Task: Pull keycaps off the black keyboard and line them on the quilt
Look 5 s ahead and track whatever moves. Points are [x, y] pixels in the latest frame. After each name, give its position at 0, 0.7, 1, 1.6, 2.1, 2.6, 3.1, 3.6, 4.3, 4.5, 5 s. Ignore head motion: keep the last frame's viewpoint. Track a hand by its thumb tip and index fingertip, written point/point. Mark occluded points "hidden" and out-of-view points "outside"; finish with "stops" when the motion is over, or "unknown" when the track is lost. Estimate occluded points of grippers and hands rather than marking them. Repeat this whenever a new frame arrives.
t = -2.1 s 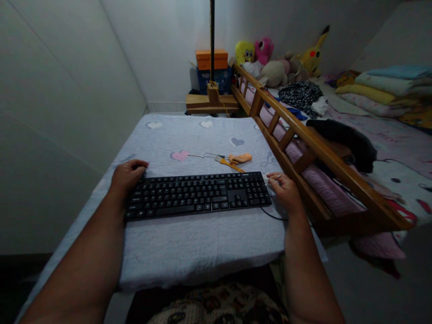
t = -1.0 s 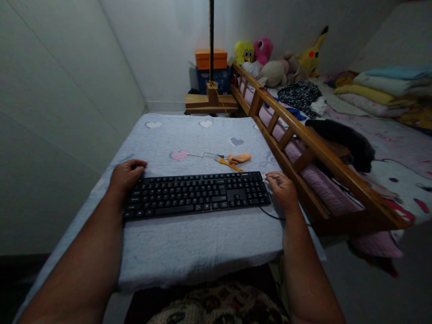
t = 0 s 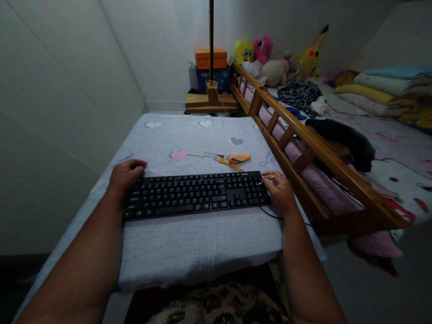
right hand: [265, 179]/[262, 183] [264, 178]/[262, 182] [265, 180]/[262, 184] [266, 183]/[264, 188] [265, 184]/[264, 189] [269, 183]/[269, 188] [266, 183]/[266, 189] [268, 183]/[268, 188] [270, 183]/[270, 188] [270, 181]/[268, 185] [269, 178]/[266, 181]

